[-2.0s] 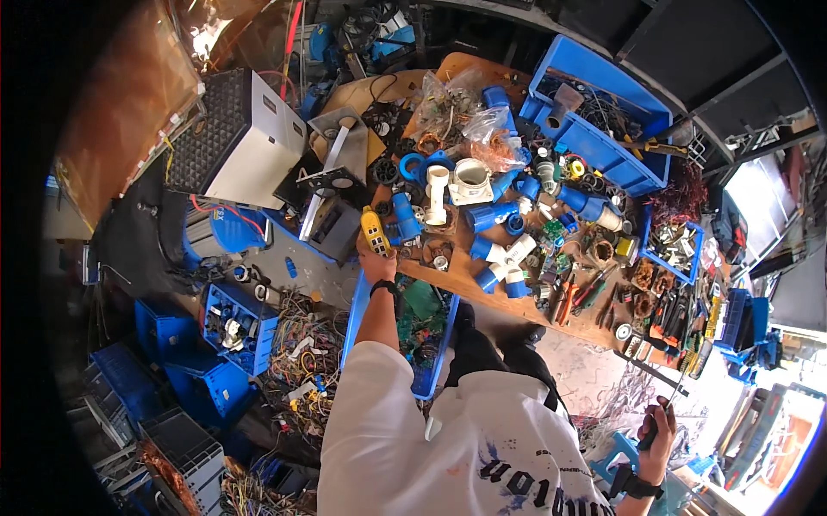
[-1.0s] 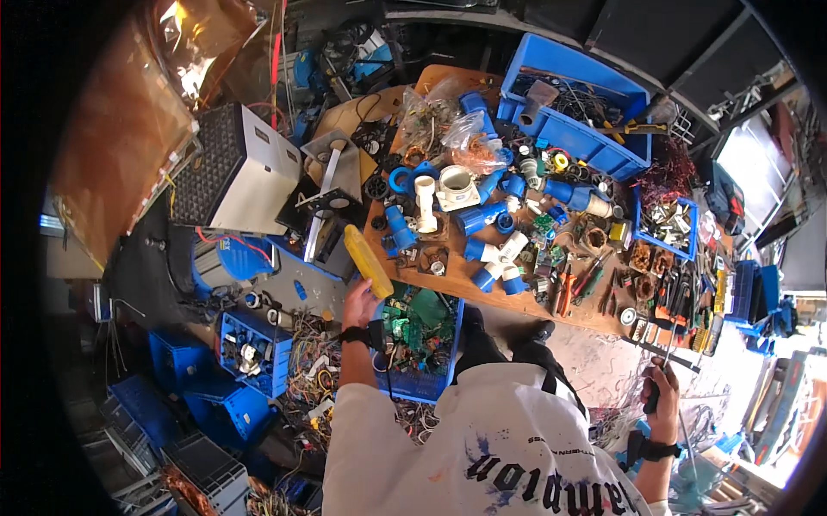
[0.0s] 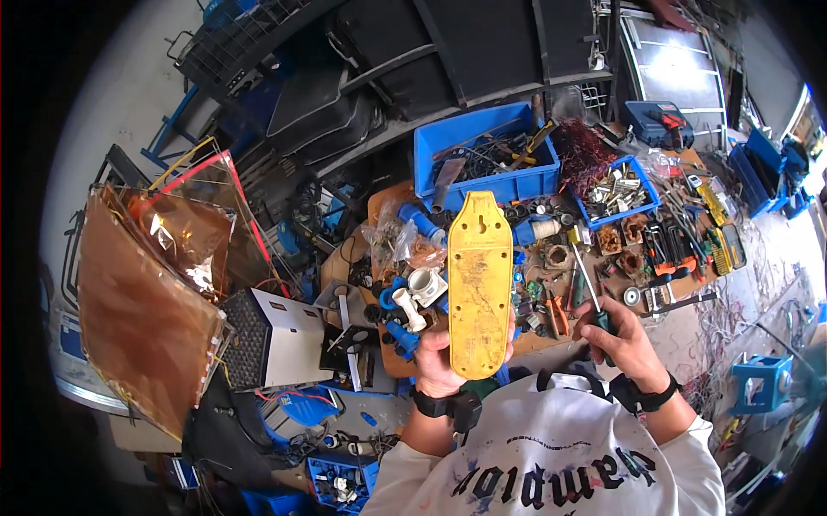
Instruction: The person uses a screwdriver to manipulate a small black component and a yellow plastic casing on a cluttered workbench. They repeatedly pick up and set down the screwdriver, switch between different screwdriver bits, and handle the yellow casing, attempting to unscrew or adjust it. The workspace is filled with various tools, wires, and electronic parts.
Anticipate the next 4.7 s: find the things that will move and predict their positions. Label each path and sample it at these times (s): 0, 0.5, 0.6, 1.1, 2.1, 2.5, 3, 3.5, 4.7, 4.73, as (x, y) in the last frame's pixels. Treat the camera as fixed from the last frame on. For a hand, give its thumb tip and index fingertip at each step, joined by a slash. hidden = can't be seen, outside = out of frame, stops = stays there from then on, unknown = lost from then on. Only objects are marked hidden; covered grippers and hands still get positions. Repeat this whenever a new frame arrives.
yellow plastic pendant casing: (479, 285) (496, 292) (497, 294) (493, 302) (487, 313) (482, 313) (477, 312) (424, 302) (405, 273) (406, 273)
slim dark green-handled screwdriver: (596, 304) (617, 305) (616, 304) (613, 311) (616, 324) (614, 323) (612, 322) (574, 282) hidden hidden
left hand: (437, 340)/(498, 296) (463, 349)/(507, 298) (464, 350)/(506, 301) (457, 359)/(503, 310) (453, 365)/(503, 313) (447, 364)/(504, 314) (441, 362)/(499, 313) (409, 338)/(442, 294) (455, 306)/(467, 283) (456, 306)/(468, 283)
right hand: (584, 328)/(581, 315) (605, 325)/(601, 313) (605, 325)/(601, 313) (602, 330)/(598, 320) (604, 339)/(600, 328) (602, 340)/(598, 329) (600, 339)/(596, 328) (571, 347)/(569, 303) (589, 399)/(591, 363) (589, 399)/(591, 363)

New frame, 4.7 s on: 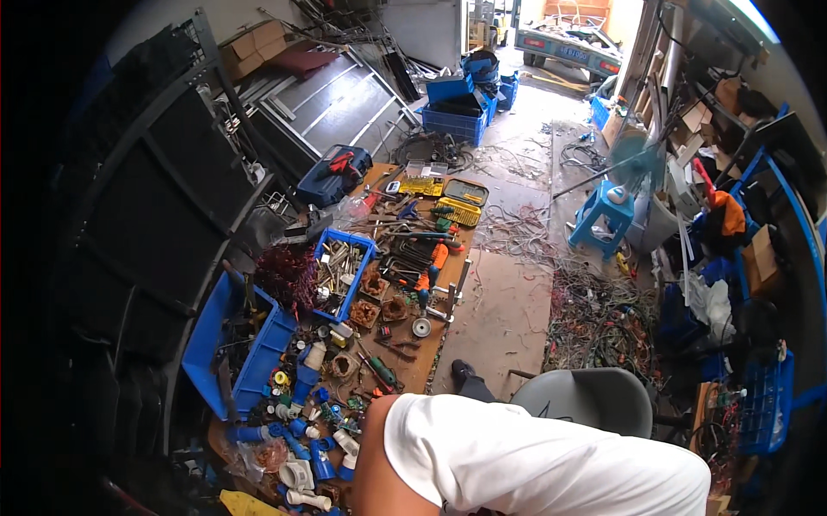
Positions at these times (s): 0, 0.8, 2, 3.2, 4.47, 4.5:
yellow plastic pendant casing: (249, 506) outside outside outside stops
left hand: (293, 498)/(289, 470) outside outside outside stops
right hand: (420, 477)/(393, 455) (392, 383)/(384, 370) (401, 384)/(393, 364) (402, 380)/(395, 366) (382, 380)/(382, 377) (382, 380)/(381, 377)

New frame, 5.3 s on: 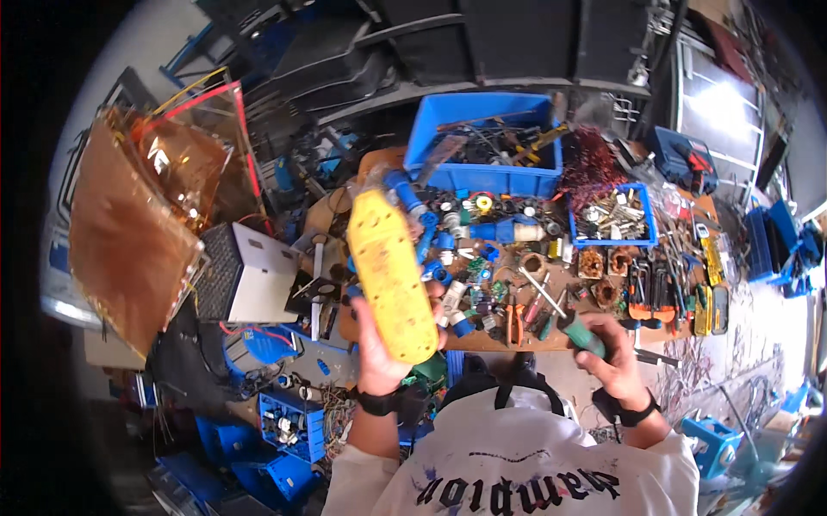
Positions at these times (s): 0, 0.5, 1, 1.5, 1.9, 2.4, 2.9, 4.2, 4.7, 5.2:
yellow plastic pendant casing: (392, 276) (350, 278) (332, 278) (325, 280) (331, 289) (309, 294) (298, 303) (322, 307) (305, 307) (305, 302)
thick green and black-handled screwdriver: (569, 322) (475, 395) (431, 407) (429, 417) (431, 422) (426, 428) (410, 433) (385, 436) (414, 432) (411, 429)
left hand: (347, 298)/(416, 268) (313, 292)/(376, 275) (296, 285)/(353, 270) (284, 289)/(345, 272) (291, 290)/(352, 279) (268, 306)/(330, 285) (260, 323)/(320, 293) (285, 316)/(345, 307) (265, 317)/(323, 294) (264, 316)/(329, 289)
right hand: (575, 360)/(578, 327) (501, 433)/(499, 395) (464, 447)/(452, 405) (463, 459)/(453, 415) (466, 465)/(457, 424) (460, 469)/(450, 429) (445, 473)/(433, 433) (431, 477)/(409, 439) (453, 476)/(433, 439) (451, 471)/(429, 431)

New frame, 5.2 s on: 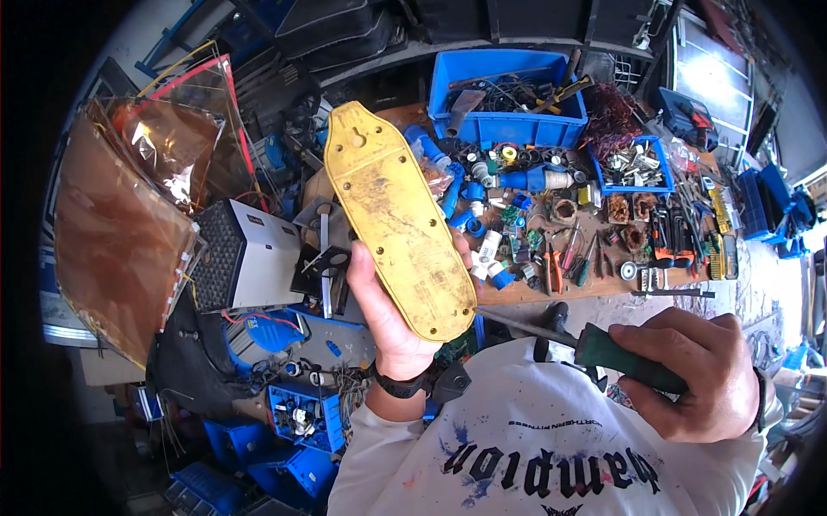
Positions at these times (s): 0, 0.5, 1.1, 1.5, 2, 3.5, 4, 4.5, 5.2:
yellow plastic pendant casing: (399, 222) (403, 223) (416, 229) (412, 233) (416, 248) (422, 245) (424, 241) (390, 305) (413, 342)
thick green and black-handled screwdriver: (587, 344) (582, 348) (576, 364) (560, 365) (562, 371) (550, 350) (560, 292) (609, 298) (596, 261)
left hand: (339, 246)/(425, 205) (342, 256)/(429, 209) (357, 273)/(441, 227) (360, 274)/(433, 224) (358, 271)/(449, 240) (411, 302)/(444, 241) (400, 267)/(435, 239) (371, 300)/(394, 303) (394, 337)/(421, 343)
right hand: (636, 380)/(625, 330) (633, 383)/(623, 334) (624, 401)/(619, 353) (616, 399)/(602, 354) (614, 400)/(606, 353) (610, 397)/(608, 334) (607, 317)/(591, 276) (612, 305)/(607, 308) (580, 287)/(591, 281)

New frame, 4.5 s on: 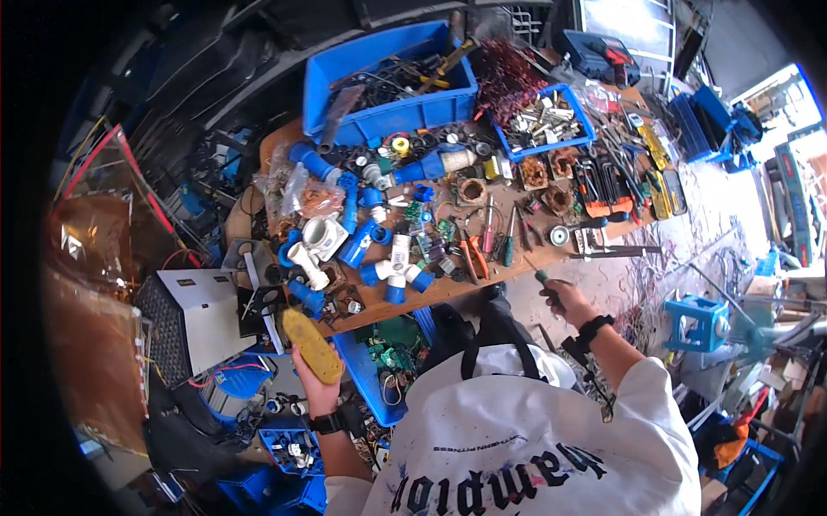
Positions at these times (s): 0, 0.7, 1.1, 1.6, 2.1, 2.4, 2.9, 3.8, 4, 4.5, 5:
yellow plastic pendant casing: (313, 346) (340, 381) (363, 385) (368, 380) (378, 393) (379, 385) (383, 359) (367, 207) (369, 161) (338, 146) (326, 152)
slim dark green-handled screwdriver: (510, 237) (510, 237) (510, 237) (511, 234) (502, 239) (498, 235) (501, 216) (547, 180) (552, 197) (531, 214) (528, 223)
thick green and black-handled screwdriver: (541, 277) (521, 237) stops
left hand: (293, 347)/(316, 341) (320, 383)/(348, 379) (340, 388)/(365, 382) (345, 386)/(375, 377) (354, 403)/(383, 388) (358, 392)/(387, 380) (359, 367)/(392, 356) (327, 226)/(376, 205) (326, 178)/(386, 158) (279, 171)/(359, 139) (279, 186)/(351, 141)
right hand: (548, 281)/(544, 285) (512, 263)/(523, 253) (511, 263)/(518, 245) (492, 278)/(504, 256) (486, 267)/(503, 262) (482, 258)/(491, 264) (491, 238)/(487, 247) (575, 228)/(556, 221) (588, 242)/(572, 231) (594, 257)/(589, 201) (596, 261)/(589, 204)

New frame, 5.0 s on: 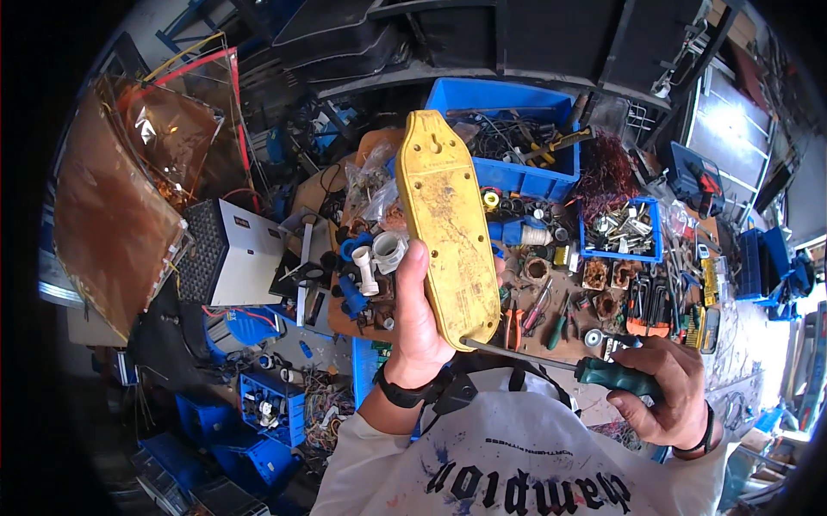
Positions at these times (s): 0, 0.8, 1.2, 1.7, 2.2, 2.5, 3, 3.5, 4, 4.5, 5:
yellow plastic pendant casing: (448, 230) (436, 235) (398, 246) (386, 245) (361, 251) (357, 257) (339, 318) (378, 339) (326, 327) (332, 321) (337, 326)
slim dark green-handled screwdriver: (576, 369) (556, 386) (598, 288) (572, 319) (565, 334) (561, 328) (561, 319) stops
left hand: (403, 245)/(469, 224) (382, 245)/(453, 229) (346, 245)/(431, 236) (341, 252)/(414, 234) (314, 259)/(388, 241) (305, 266)/(380, 256) (315, 316)/(347, 319) (372, 341)/(383, 342) (335, 335)/(333, 346) (345, 321)/(335, 338) (347, 328)/(333, 333)
right hand: (608, 397)/(622, 358) (602, 413)/(617, 370) (626, 310)/(619, 304) (588, 322)/(582, 330) (572, 343)/(569, 345) (563, 340)/(563, 337) (544, 339)/(556, 331) (570, 377)/(573, 372) (598, 421)/(600, 416) (585, 423)/(588, 418) (572, 413)/(573, 410)

